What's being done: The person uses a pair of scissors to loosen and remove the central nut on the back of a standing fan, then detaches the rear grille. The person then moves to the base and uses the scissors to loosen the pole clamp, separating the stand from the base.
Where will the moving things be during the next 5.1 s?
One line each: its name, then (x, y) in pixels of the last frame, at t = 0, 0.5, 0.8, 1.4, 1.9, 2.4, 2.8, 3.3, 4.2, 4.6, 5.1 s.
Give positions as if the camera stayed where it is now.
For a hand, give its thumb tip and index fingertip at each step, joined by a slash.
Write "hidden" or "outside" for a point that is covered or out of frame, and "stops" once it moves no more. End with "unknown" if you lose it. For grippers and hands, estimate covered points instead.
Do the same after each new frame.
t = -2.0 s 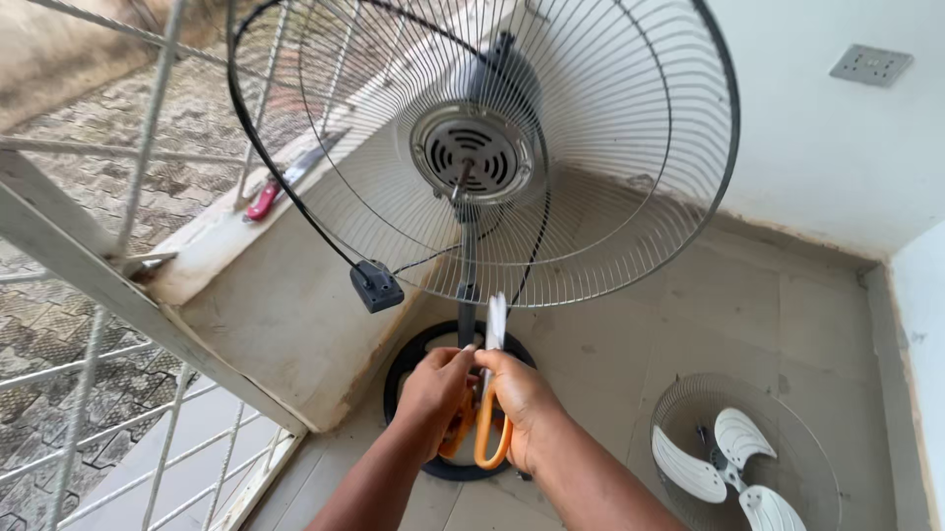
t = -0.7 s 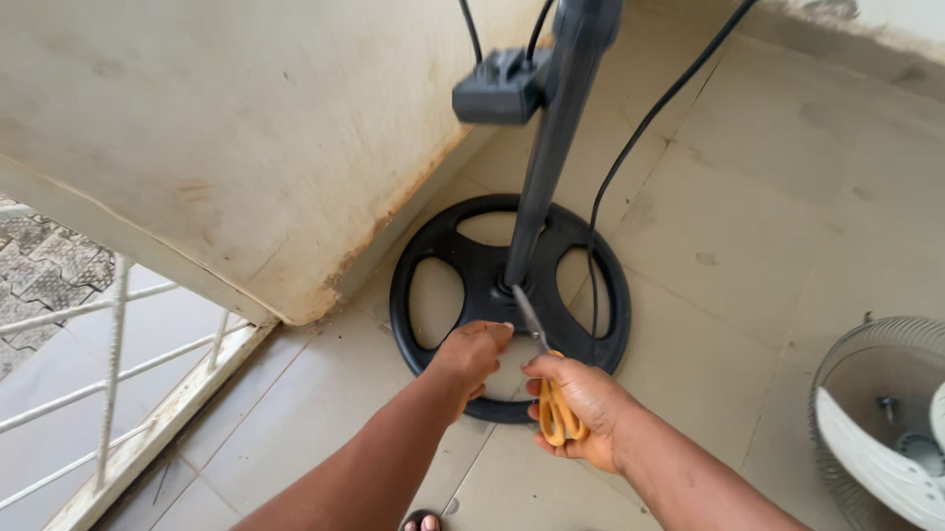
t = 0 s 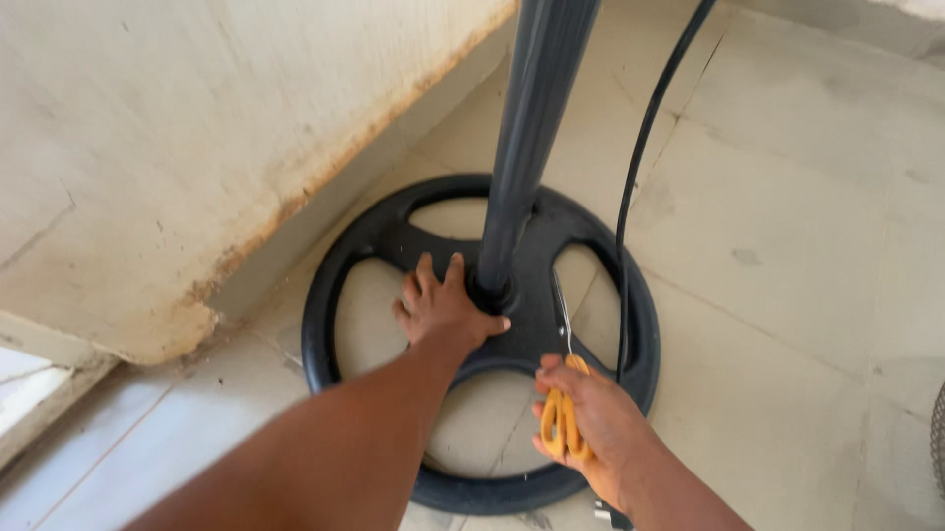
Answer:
orange-handled scissors: (569, 372) (592, 383) (568, 379) (546, 337) (557, 348) (557, 357) (556, 350) (548, 349) (554, 344) (551, 345) (543, 318)
black plastic pole collar: (492, 289) (513, 224) (572, 93) (563, 70) (560, 91) (544, 96) (550, 98) stops
left hand: (503, 328)/(456, 260) (536, 249)/(485, 192) (602, 148)/(507, 26) (619, 105)/(567, 80) (587, 134)/(561, 71) (578, 141)/(564, 89) (588, 143)/(570, 89) (594, 147)/(573, 93) (591, 147)/(566, 99) stops
right hand: (545, 379)/(542, 369) (561, 396)/(562, 377) (558, 415)/(559, 388) (535, 361)/(543, 344) (547, 353)/(547, 343) (564, 372)/(553, 352) (561, 362)/(551, 346) (557, 356)/(552, 356) (559, 356)/(551, 343) (554, 353)/(546, 333) (579, 358)/(519, 317)

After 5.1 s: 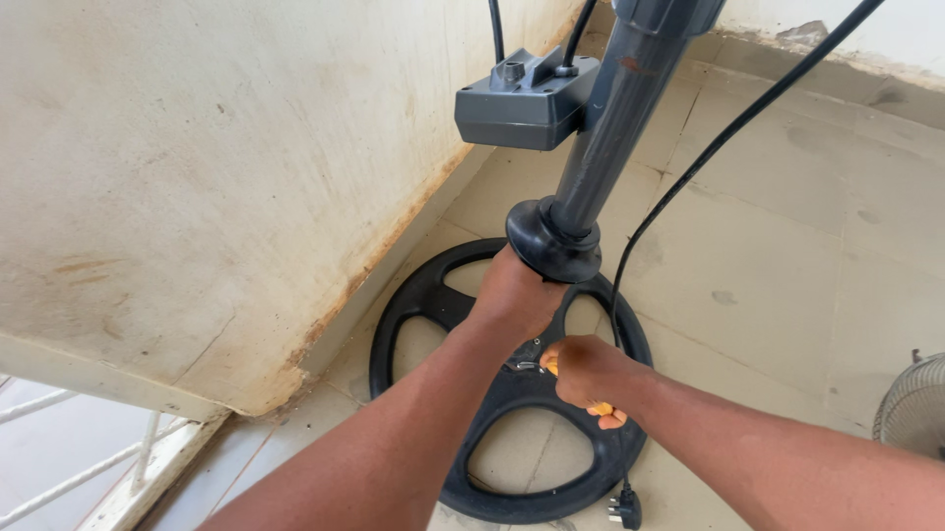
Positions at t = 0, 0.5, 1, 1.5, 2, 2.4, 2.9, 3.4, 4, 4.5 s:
orange-handled scissors: (557, 369) (568, 381) (584, 348) (544, 355) (583, 359) (550, 362) (548, 359) (550, 352) (553, 345) (556, 364)
black plastic pole collar: (554, 239) (551, 234) (555, 244) (557, 239) (554, 238) (557, 238) (559, 236) (555, 255) (541, 257) (540, 266)
left hand: (576, 274)/(563, 241) (576, 274)/(560, 238) (581, 277)/(565, 242) (581, 276)/(566, 243) (580, 274)/(562, 238) (579, 276)/(562, 242) (579, 275)/(565, 245) (576, 290)/(549, 255) (574, 261)/(542, 256) (556, 284)/(510, 241)
right hand: (583, 396)/(540, 367) (602, 393)/(557, 380) (576, 364)/(589, 281) (550, 377)/(548, 348) (575, 373)/(607, 320) (534, 392)/(546, 358) (539, 344)/(554, 345) (535, 360)/(611, 308) (562, 366)/(566, 320) (556, 346)/(572, 335)

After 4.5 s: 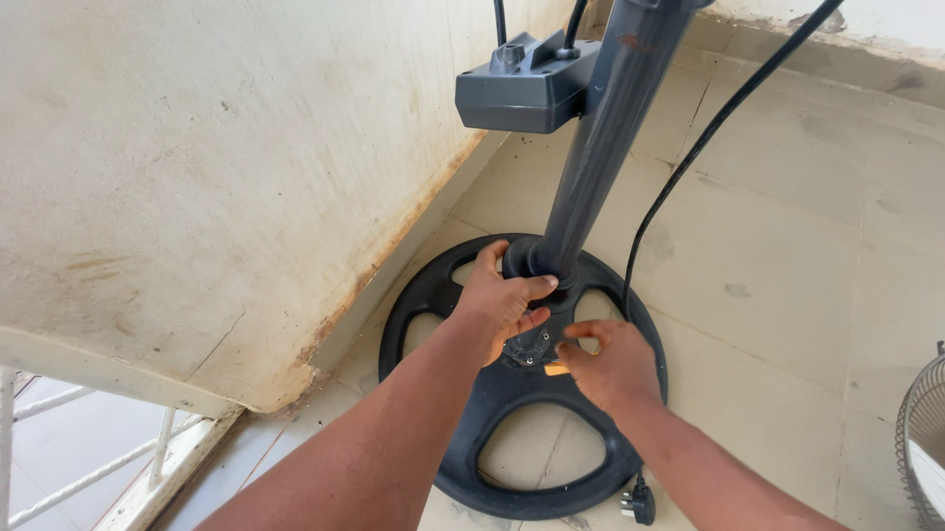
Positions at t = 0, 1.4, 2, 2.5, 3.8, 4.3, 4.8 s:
orange-handled scissors: (557, 366) (554, 343) (562, 382) hidden (596, 347) (592, 347) (580, 335)
left hand: (554, 285)/(508, 243) (556, 294)/(526, 246) (547, 287)/(517, 249) (550, 288)/(519, 252) (573, 277)/(530, 242) stops
right hand: (556, 348)/(572, 336) (548, 376)/(553, 327) (582, 404)/(550, 376) (551, 342)/(557, 345) (604, 351)/(601, 327) (595, 350)/(594, 328) (606, 347)/(575, 326)

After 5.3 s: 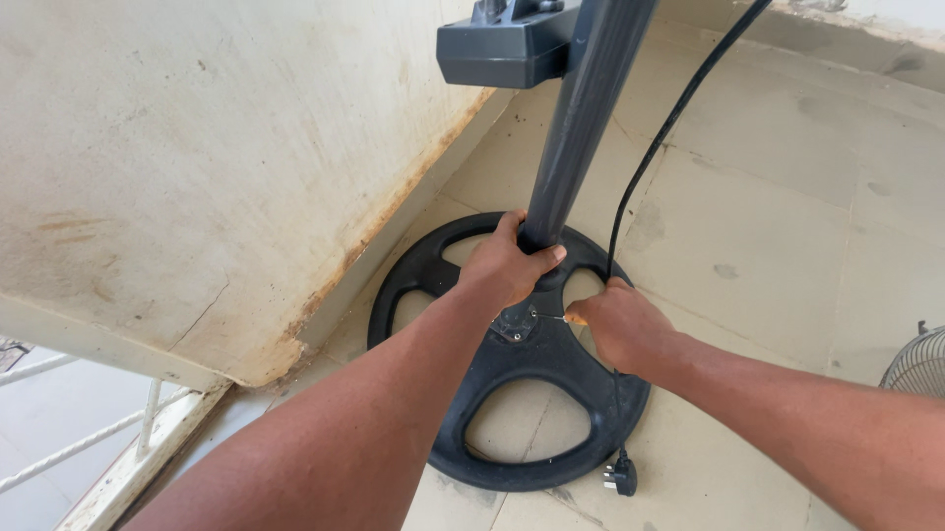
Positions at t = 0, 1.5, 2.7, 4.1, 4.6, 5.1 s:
orange-handled scissors: (570, 317) (560, 305) (578, 296) (582, 311) (569, 300) (576, 302)
left hand: (567, 249)/(526, 209) (552, 257)/(519, 206) (550, 253)/(514, 215) (544, 252)/(489, 227) stops
right hand: (608, 322)/(566, 311) (572, 282)/(578, 248) (571, 326)/(579, 284) (589, 297)/(581, 268) (584, 303)/(571, 298) (560, 324)/(575, 265)

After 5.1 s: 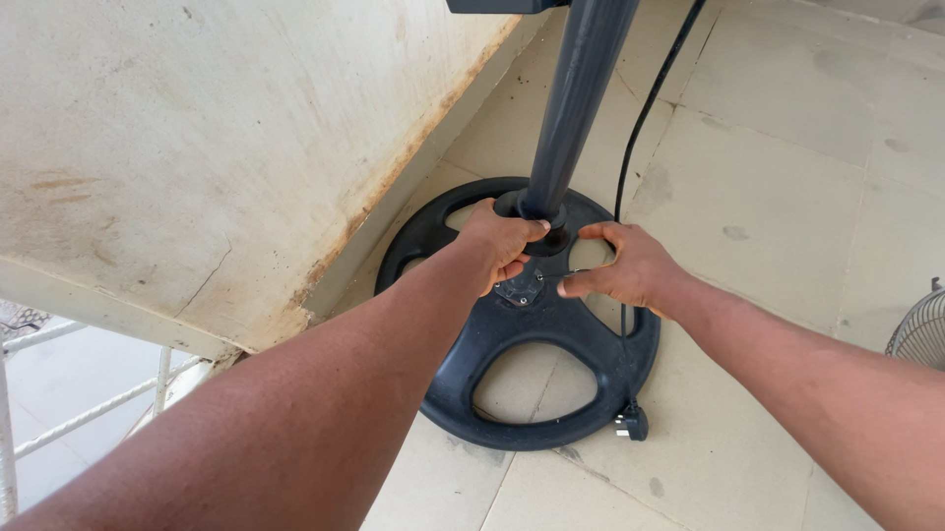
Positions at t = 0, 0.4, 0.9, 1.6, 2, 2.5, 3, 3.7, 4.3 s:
orange-handled scissors: (580, 278) (586, 280) (606, 301) (589, 321) (572, 263) (569, 255) (569, 248) (640, 265) (569, 391)
black plastic pole collar: (536, 223) (535, 221) (529, 220) (545, 210) (574, 164) (569, 124) (543, 154) (571, 164) (564, 188)
standing fan with grey pole and round black base: (579, 78) (579, 78) (579, 78) (579, 78) (598, 78) (595, 63) (541, 104) (554, 75) (554, 78)
left hand: (546, 226)/(493, 203) (547, 229)/(516, 211) (547, 226)/(513, 209) (585, 236)/(509, 184) (621, 162)/(562, 115) (614, 120)/(524, 87) (628, 116)/(571, 109) (615, 137)/(539, 117) (595, 148)/(578, 125)
right hand: (564, 299)/(580, 239) (612, 299)/(588, 238) (612, 304)/(614, 275) (560, 307)/(562, 305) (545, 250)/(566, 237) (526, 220)/(531, 206) (557, 238)/(547, 227) (603, 266)/(595, 228) (573, 417)/(569, 377)

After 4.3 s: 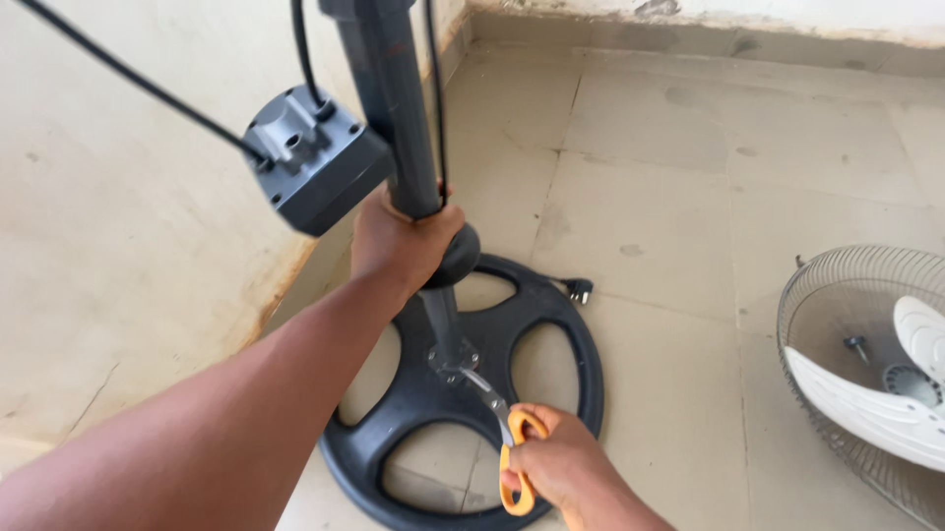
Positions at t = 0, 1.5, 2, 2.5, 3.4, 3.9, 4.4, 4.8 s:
orange-handled scissors: (511, 432) (500, 417) (478, 371) (461, 357) (456, 355) (448, 366) (464, 345) (478, 350)
black plastic pole collar: (446, 254) (463, 252) (461, 254) (480, 257) (464, 297) (461, 273) (456, 244) (465, 242)
standing fan with grey pole and round black base: (411, 170) (436, 174) stops
left hand: (459, 217)/(445, 200) (467, 214)/(451, 205) (471, 212)/(455, 202) (485, 228)/(461, 219) (495, 290)/(479, 268) (428, 299)/(404, 244) (476, 293)/(463, 279) (476, 288)/(454, 268)
right hand: (516, 456)/(511, 418) (487, 399)/(490, 398) (510, 359)/(491, 365) (480, 357)/(462, 340) (434, 378)/(466, 316) (474, 382)/(446, 371) (480, 359)/(464, 332) (471, 376)/(485, 349)

